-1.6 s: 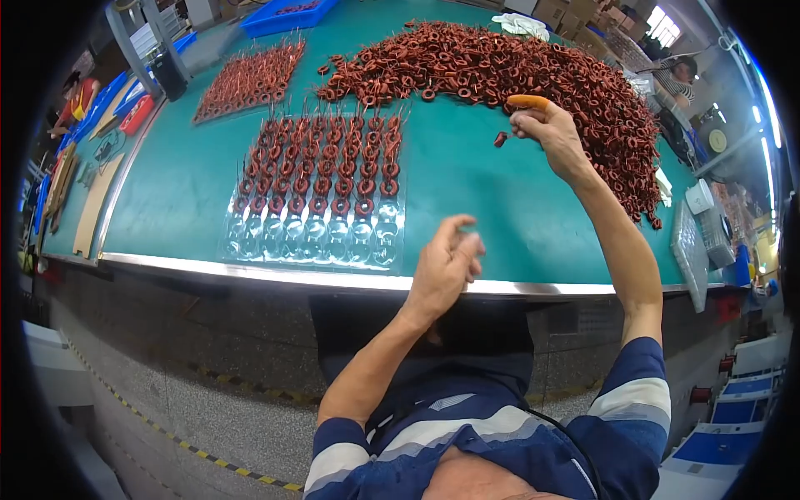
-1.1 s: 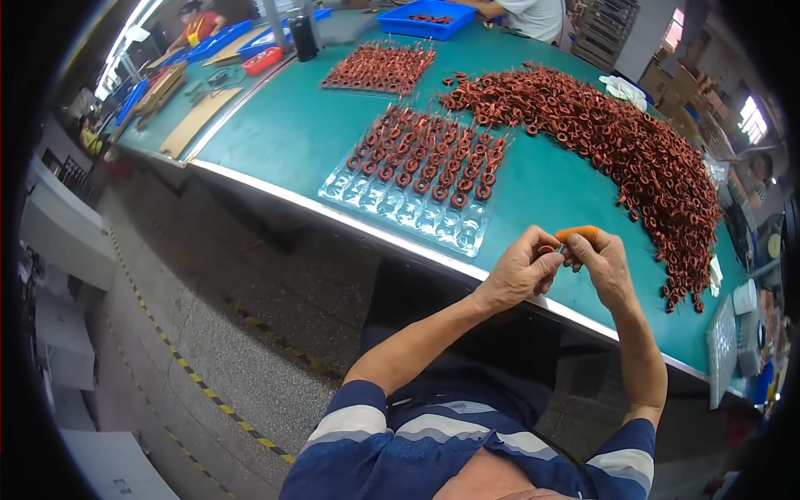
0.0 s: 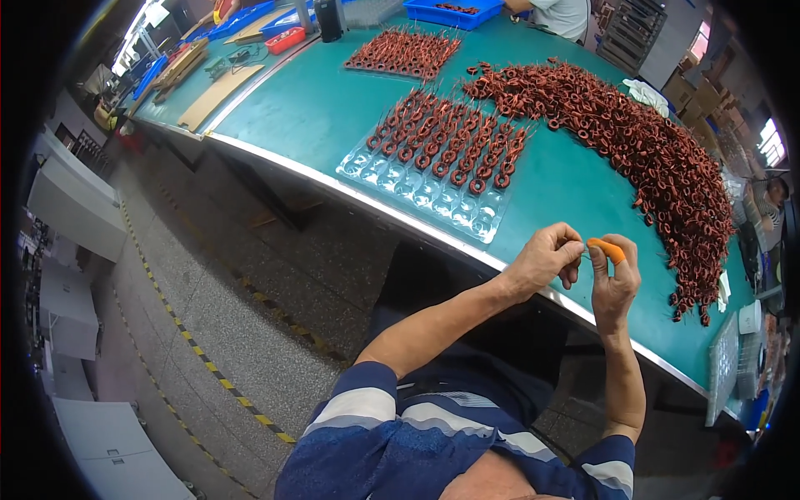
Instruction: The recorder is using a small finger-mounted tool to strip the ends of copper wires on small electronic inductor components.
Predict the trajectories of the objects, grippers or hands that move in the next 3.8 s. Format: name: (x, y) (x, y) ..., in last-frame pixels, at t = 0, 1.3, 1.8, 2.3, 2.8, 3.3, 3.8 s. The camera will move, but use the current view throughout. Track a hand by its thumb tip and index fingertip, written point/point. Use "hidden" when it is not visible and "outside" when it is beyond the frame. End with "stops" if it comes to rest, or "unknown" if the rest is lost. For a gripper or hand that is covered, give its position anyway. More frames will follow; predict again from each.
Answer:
copper-wound ring inductor: (570, 250) (562, 254) (558, 251) (578, 260) (563, 265) (560, 258) (545, 256)
left hand: (582, 242)/(582, 248) (565, 239)/(564, 263) (566, 251)/(569, 254) (577, 269)/(579, 255) (562, 283)/(571, 259) (566, 259)/(572, 239) (545, 251)/(550, 258)
right hand: (592, 247)/(598, 239) (589, 242)/(581, 240) (587, 250)/(584, 245) (590, 254)/(579, 262) (583, 264)/(582, 266) (580, 257)/(575, 234) (593, 237)/(567, 233)

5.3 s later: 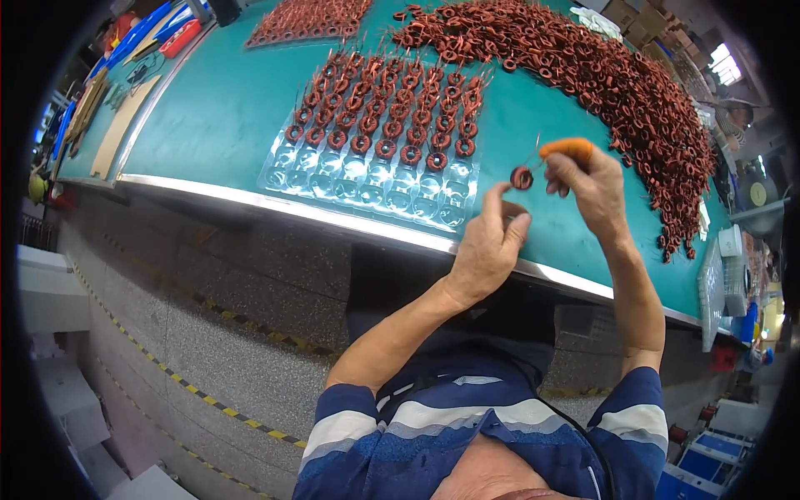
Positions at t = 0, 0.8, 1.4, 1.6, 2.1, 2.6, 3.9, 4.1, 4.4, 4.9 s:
copper-wound ring inductor: (521, 179) (462, 170) stops
copper-wound ring inductor: hidden hidden (584, 117) (580, 139) (539, 189) (548, 212) (540, 236) (561, 249) (559, 251) (565, 231)
left hand: (525, 216)/(511, 188) (540, 243)/(541, 230) (537, 234)/(539, 222) (539, 200)/(526, 175) (543, 183)/(550, 180) (556, 202)/(565, 208) (553, 239)/(552, 228) (574, 258)/(576, 242) (570, 262)/(572, 254) (571, 238)/(570, 215)
right hand: (552, 158)/(543, 152) (542, 84)/(553, 72) (586, 93)/(581, 94) (582, 139)/(585, 126) (576, 209)/(596, 176) (591, 208)/(584, 203) (580, 205)/(569, 216) (599, 231)/(595, 234) (598, 244)/(598, 234) (585, 236)/(570, 235)

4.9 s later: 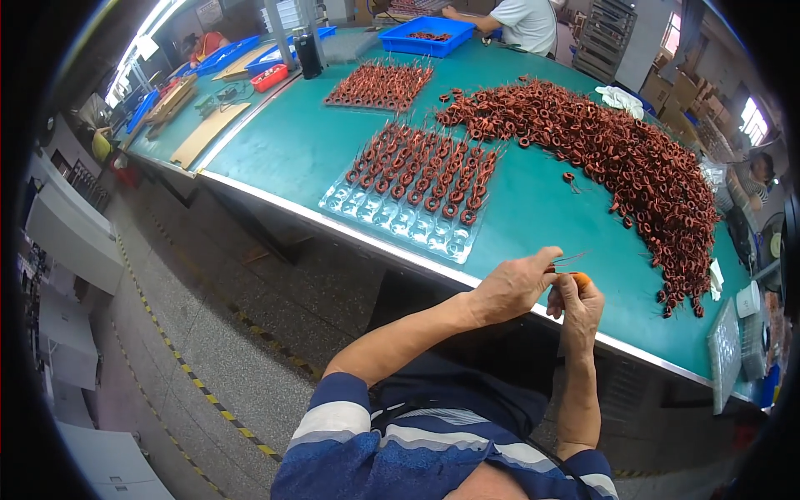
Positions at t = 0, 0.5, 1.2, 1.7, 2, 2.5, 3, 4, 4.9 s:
copper-wound ring inductor: (549, 270) (558, 288) (545, 263) (535, 260) (525, 254) (523, 260) (519, 271) (461, 225) (464, 231)
left hand: (552, 273)/(553, 256) (544, 302)/(552, 286) (536, 273)/(542, 265) (537, 271)/(534, 258) (527, 254)/(530, 238) (524, 262)/(530, 264) (517, 268)/(526, 276) (523, 292)/(526, 284) (542, 292)/(544, 279)
right hand: (566, 274)/(556, 276) (566, 279)/(558, 288) (560, 259)/(550, 266) (554, 251)/(547, 259) (545, 248)/(536, 243) (556, 242)/(540, 241) (553, 248)/(535, 251) (475, 219)/(473, 212) (579, 192)/(584, 174)

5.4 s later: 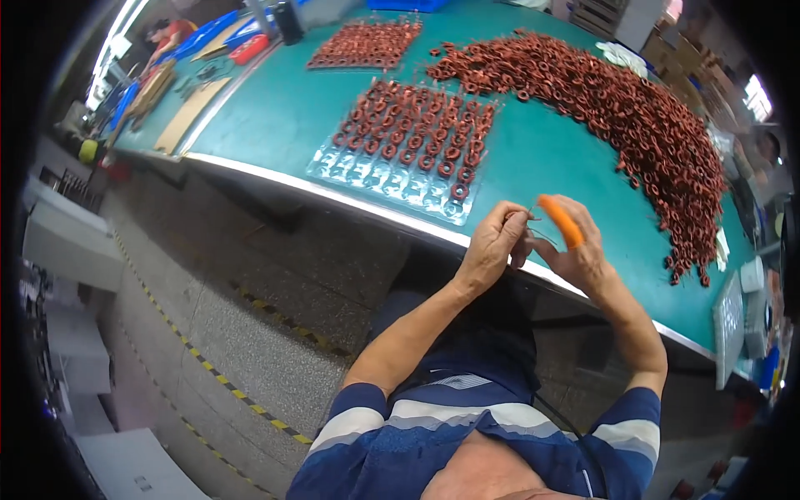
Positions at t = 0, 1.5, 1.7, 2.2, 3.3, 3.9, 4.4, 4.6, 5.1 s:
copper-wound ring inductor: (519, 222) (509, 206) (509, 211) (516, 226) (535, 237) (524, 231) (519, 231) (515, 230) (511, 247)
left hand: (520, 211)/(531, 218) (516, 214)/(518, 202) (510, 210)/(518, 219) (527, 225)/(531, 226) (542, 255)/(531, 230) (531, 231)/(534, 214) (528, 232)/(529, 234) (522, 229)/(522, 233) (516, 242)/(520, 253)
right hand: (534, 234)/(541, 199) (555, 186)/(536, 197) (546, 195)/(536, 197) (558, 212)/(557, 209) (554, 232)/(554, 236) (543, 232)/(541, 208) (564, 212)/(537, 219) (572, 207)/(540, 211) (551, 217)/(535, 224)

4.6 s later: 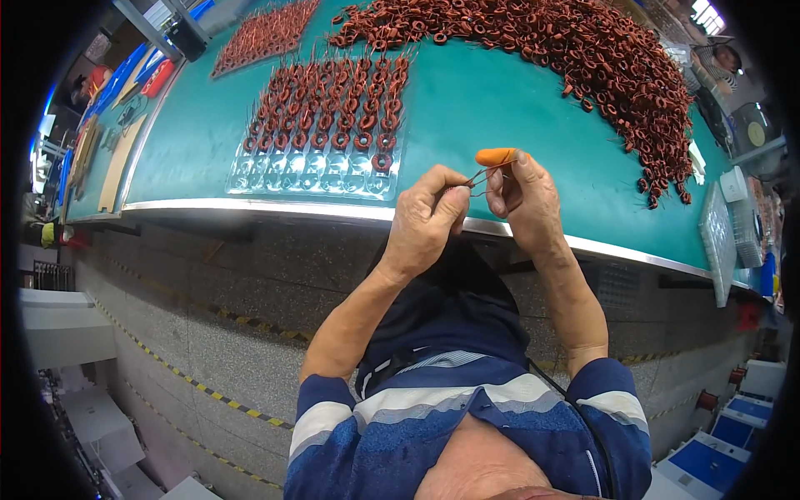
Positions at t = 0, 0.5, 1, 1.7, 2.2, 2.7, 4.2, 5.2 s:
copper-wound ring inductor: (458, 190) (459, 210) (368, 162) (358, 159) stops
copper-wound ring inductor: hidden hidden hidden hidden hidden (495, 75) (482, 179) (455, 151)
left hand: (465, 188)/(467, 191) (461, 204)/(470, 214) (369, 166)/(361, 158) (351, 179)/(347, 171) (349, 176)/(345, 169) (400, 167)/(392, 149) (500, 188)/(493, 166) (465, 148)/(468, 142)
right hand: (520, 150)/(484, 162) (495, 168)/(480, 178) (374, 154)/(368, 142) (454, 39)/(450, 14) (473, 53)/(475, 48) (506, 31)/(497, 29) (501, 156)/(496, 150) (514, 145)/(491, 138)

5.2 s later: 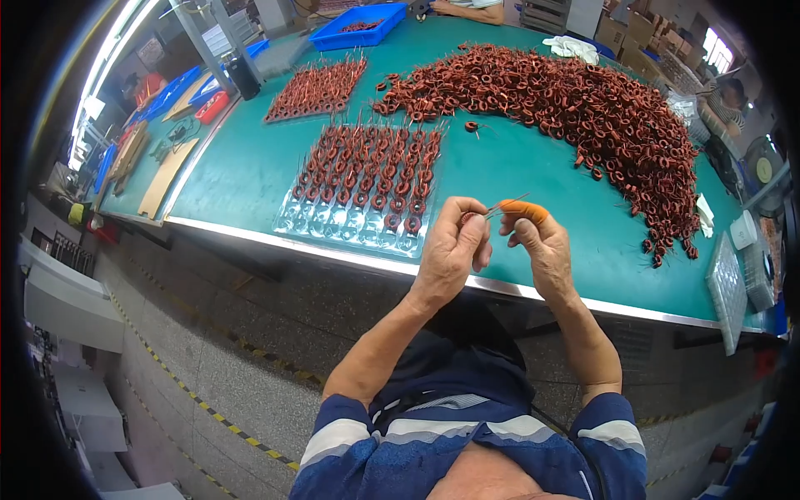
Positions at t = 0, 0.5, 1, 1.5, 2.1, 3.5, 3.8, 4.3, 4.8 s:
copper-wound ring inductor: (472, 220) (478, 244) (482, 260) (466, 238) (497, 261) (462, 242) (443, 247) (359, 216) hidden
left hand: (480, 217)/(484, 212) (485, 247)/(486, 233) (490, 265)/(498, 261) (475, 236)/(480, 228) (485, 277)/(499, 270) (464, 234)/(478, 233) (452, 244)/(458, 240) (369, 221)/(364, 207) (379, 219)/(375, 214)
right hand: (521, 215)/(504, 209) (533, 224)/(513, 236) (514, 234)/(502, 237) (527, 227)/(512, 231) (510, 256)/(503, 266) (481, 236)/(483, 242) (462, 235)/(468, 222) (366, 207)/(366, 200) (476, 138)/(480, 118)

